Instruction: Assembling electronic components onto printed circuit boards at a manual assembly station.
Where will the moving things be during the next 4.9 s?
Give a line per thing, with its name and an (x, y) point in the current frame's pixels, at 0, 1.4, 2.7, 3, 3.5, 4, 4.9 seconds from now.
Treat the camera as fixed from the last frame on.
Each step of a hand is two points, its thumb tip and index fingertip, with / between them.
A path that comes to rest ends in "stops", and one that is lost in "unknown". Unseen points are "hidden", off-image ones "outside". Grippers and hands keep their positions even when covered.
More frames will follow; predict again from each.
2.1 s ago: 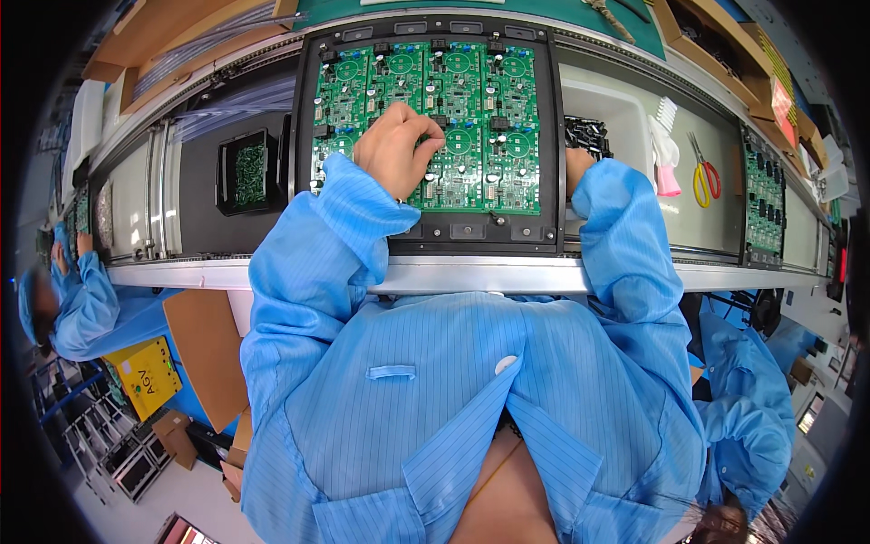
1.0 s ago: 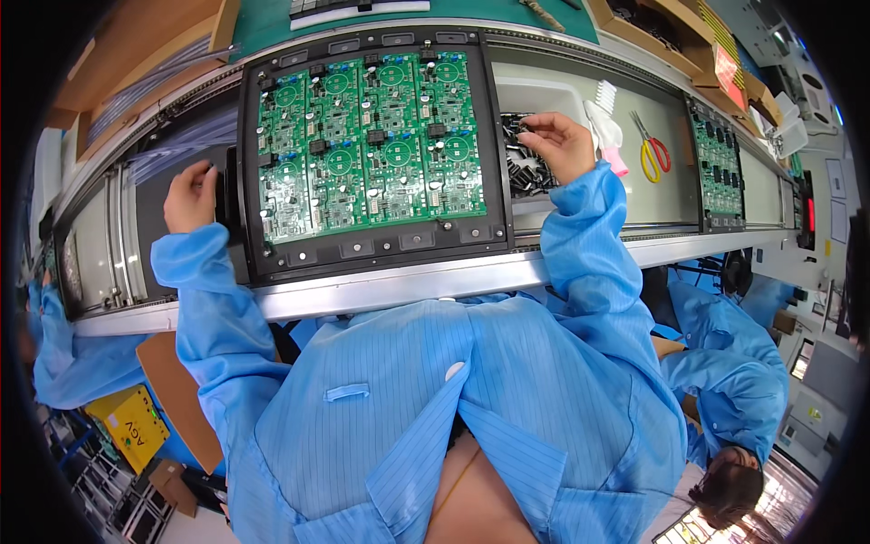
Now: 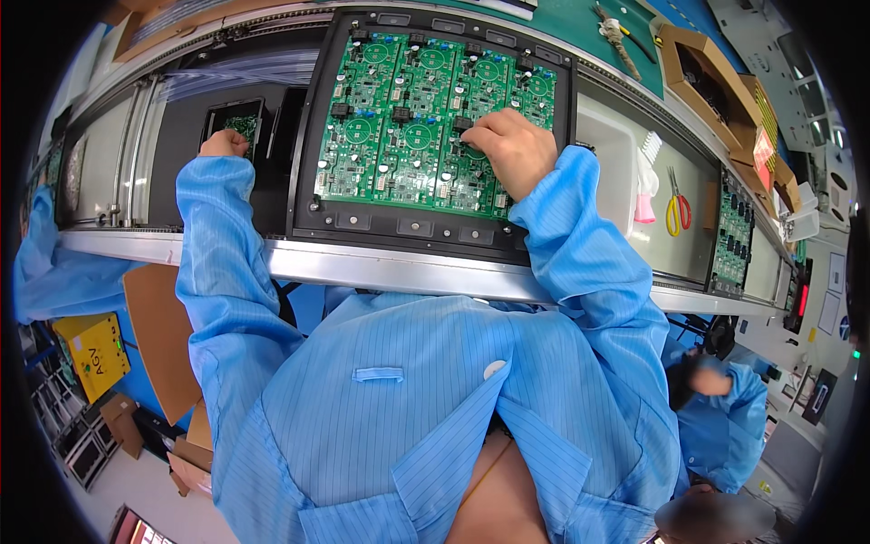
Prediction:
small black cylindrical capacitor: hidden hidden (513, 146) (442, 132) (411, 133) (404, 133) hidden
left hand: (241, 149)/(240, 148) (391, 136)/(392, 136) (230, 158)/(227, 152) (242, 158)/(241, 152) stops
right hand: (483, 143)/(472, 136) (554, 182)/(555, 175) (527, 151)/(519, 136) (458, 138)/(448, 131) (427, 131)/(420, 127) (428, 131)/(418, 128) (415, 108)/(416, 107)

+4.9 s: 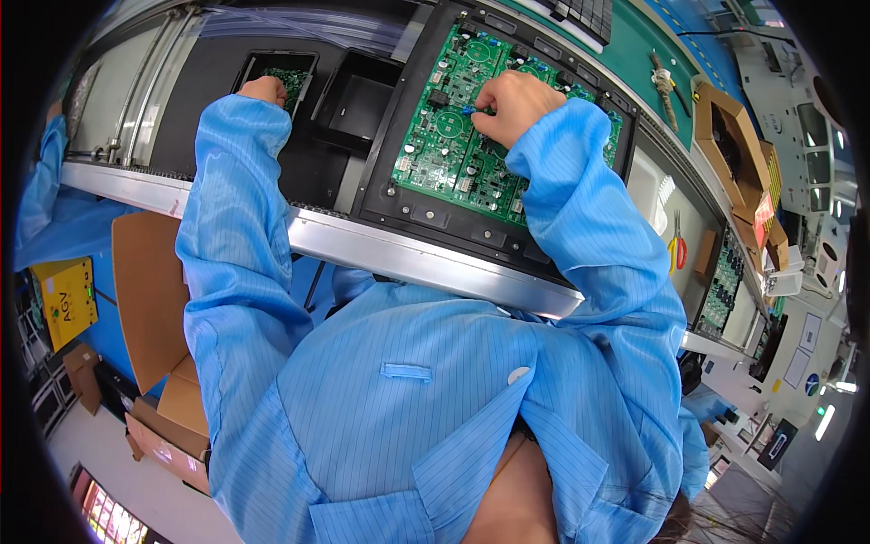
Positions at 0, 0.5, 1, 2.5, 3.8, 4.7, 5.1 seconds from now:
left hand: (272, 109)/(277, 102) (273, 107)/(279, 102) (273, 107)/(278, 103) (272, 106)/(278, 102) (269, 100)/(266, 97) (274, 53)/(271, 45) (363, 52)/(358, 44)
right hand: (492, 112)/(492, 111) (495, 114)/(493, 114) (502, 115)/(498, 110) (483, 109)/(478, 106) (474, 123)/(467, 115) (608, 171)/(600, 189) (571, 174)/(571, 170)

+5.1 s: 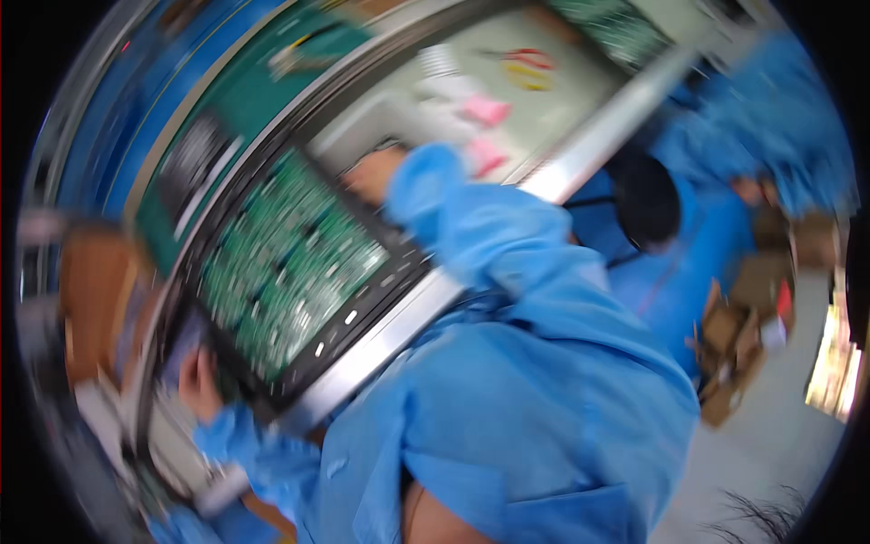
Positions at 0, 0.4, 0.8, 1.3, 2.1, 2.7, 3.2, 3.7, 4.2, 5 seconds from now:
small black cylindrical capacitor: hidden hidden hidden hidden (362, 169) (250, 318) (251, 319) (255, 315) (251, 321) (244, 330)
left hand: (201, 355)/(198, 351) (244, 347)/(240, 343) (250, 340)/(247, 336) (251, 337)/(249, 334) (230, 339)/(226, 334) (203, 343)/(201, 342) (204, 338)/(201, 336) (204, 338)/(202, 337) (210, 342)/(208, 340) (218, 340)/(215, 339)
right hand: (362, 188)/(363, 183) (389, 199)/(397, 199) (389, 195)/(405, 187) (392, 191)/(403, 190) (374, 178)/(362, 163) (252, 309)/(244, 315) (251, 309)/(248, 316) (253, 305)/(251, 308) (254, 335)/(247, 333) (407, 237)/(405, 233)

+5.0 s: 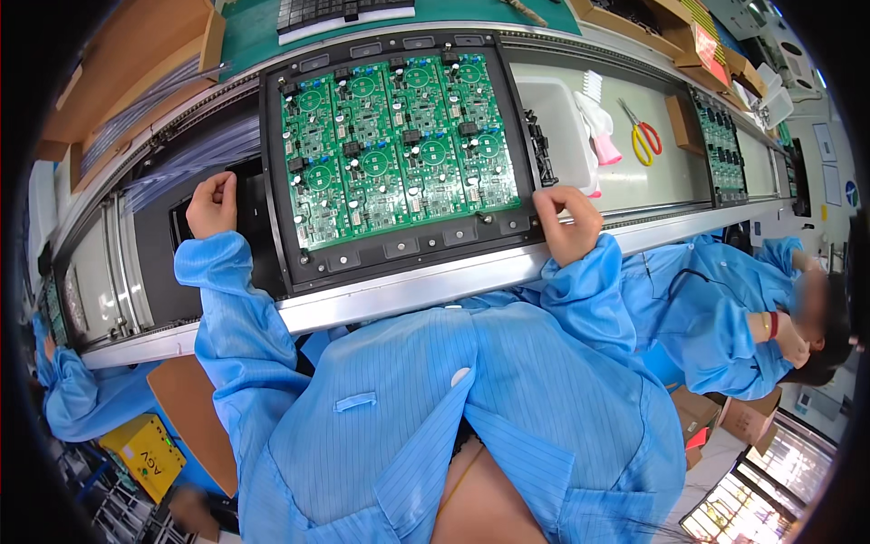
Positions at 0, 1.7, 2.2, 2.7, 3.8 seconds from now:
left hand: (231, 178)/(227, 175) (243, 178)/(240, 185) stops

